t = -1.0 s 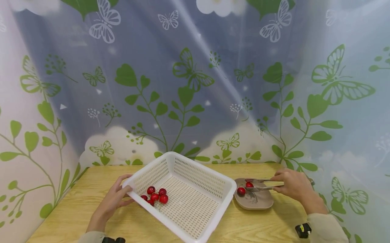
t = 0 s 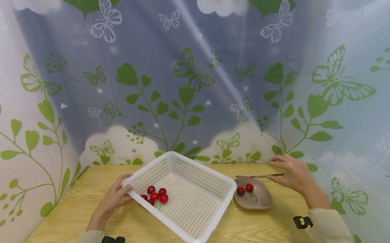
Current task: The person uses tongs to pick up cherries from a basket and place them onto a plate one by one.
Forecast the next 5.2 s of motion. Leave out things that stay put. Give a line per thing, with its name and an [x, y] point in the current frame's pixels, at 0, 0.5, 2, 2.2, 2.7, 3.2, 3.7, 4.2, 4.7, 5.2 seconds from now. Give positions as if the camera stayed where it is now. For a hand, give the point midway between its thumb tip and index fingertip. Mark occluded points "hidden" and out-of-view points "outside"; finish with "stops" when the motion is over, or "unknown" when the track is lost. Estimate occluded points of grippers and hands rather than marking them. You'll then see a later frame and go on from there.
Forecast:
metal tongs: [269, 169] [253, 164] [204, 161] [200, 162] [186, 164] [174, 168] [173, 170] [170, 174] [169, 177] [168, 178]
right hand: [264, 168] [245, 162] [208, 158] [203, 159] [190, 161] [181, 164] [180, 166] [176, 169] [175, 172] [173, 174]

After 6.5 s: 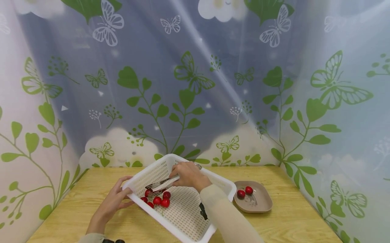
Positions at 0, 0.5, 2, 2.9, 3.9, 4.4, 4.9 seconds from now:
metal tongs: [168, 182] [167, 181] [167, 180] [175, 172] [194, 167] [212, 167] [232, 170]
red cherry: [149, 193] [148, 192] [147, 190] [153, 181] [169, 172] [185, 170] [203, 171]
right hand: [172, 179] [172, 178] [172, 176] [181, 168] [199, 164] [215, 164] [233, 168]

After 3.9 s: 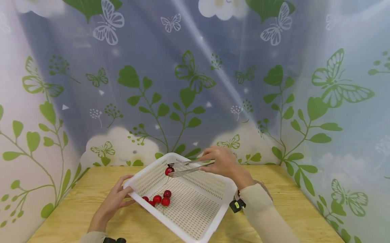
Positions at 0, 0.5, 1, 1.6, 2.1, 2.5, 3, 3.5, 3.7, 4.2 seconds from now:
metal tongs: [195, 166] [213, 166] [233, 169] [259, 170] [276, 179] [280, 184] [283, 188] [283, 190] [283, 189] [277, 175]
red cherry: [169, 171] [185, 169] [204, 170] [229, 170] [246, 178] [252, 184] [254, 188] [254, 191] stops
right hand: [200, 163] [215, 163] [234, 167] [259, 169] [274, 177] [277, 182] [278, 187] [278, 188] [278, 188] [273, 174]

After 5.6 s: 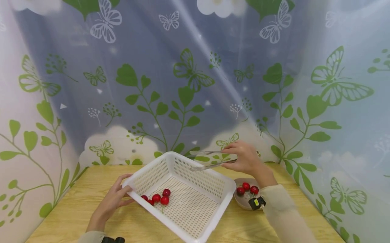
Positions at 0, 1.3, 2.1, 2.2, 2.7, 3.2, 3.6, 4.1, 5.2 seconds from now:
metal tongs: [218, 158] [190, 167] [180, 173] [180, 173] [179, 177] [180, 179] [180, 181] [179, 181] [184, 166]
dark red cherry: [166, 193] [166, 193] [166, 193] [166, 193] [166, 193] [166, 193] [166, 193] [165, 191] [164, 173]
right hand: [219, 157] [196, 164] [186, 168] [186, 168] [186, 171] [186, 174] [186, 176] [185, 175] [190, 163]

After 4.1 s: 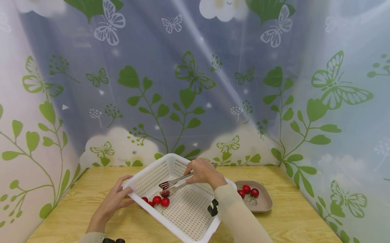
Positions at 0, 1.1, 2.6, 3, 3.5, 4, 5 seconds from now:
metal tongs: [180, 182] [185, 168] [201, 170] [205, 170] [214, 171] [231, 171] [265, 177]
dark red cherry: [165, 193] [164, 175] [178, 176] [182, 176] [190, 175] [204, 174] [234, 177]
right hand: [186, 176] [190, 165] [204, 167] [207, 168] [216, 169] [232, 169] [262, 175]

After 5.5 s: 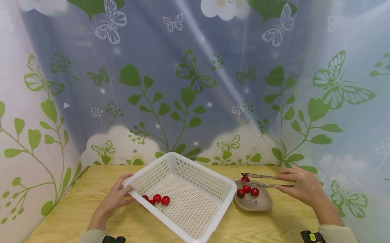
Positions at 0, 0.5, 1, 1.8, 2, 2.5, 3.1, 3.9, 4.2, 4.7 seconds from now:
metal tongs: [275, 182] [278, 189] [279, 193] [274, 182] [269, 177] [248, 168] [223, 163] [191, 166] [181, 170] [166, 176]
dark red cherry: [245, 180] [250, 189] [251, 194] stops
right hand: [272, 180] [274, 187] [273, 192] [271, 181] [266, 175] [245, 166] [222, 162] [196, 162] [187, 166] [172, 171]

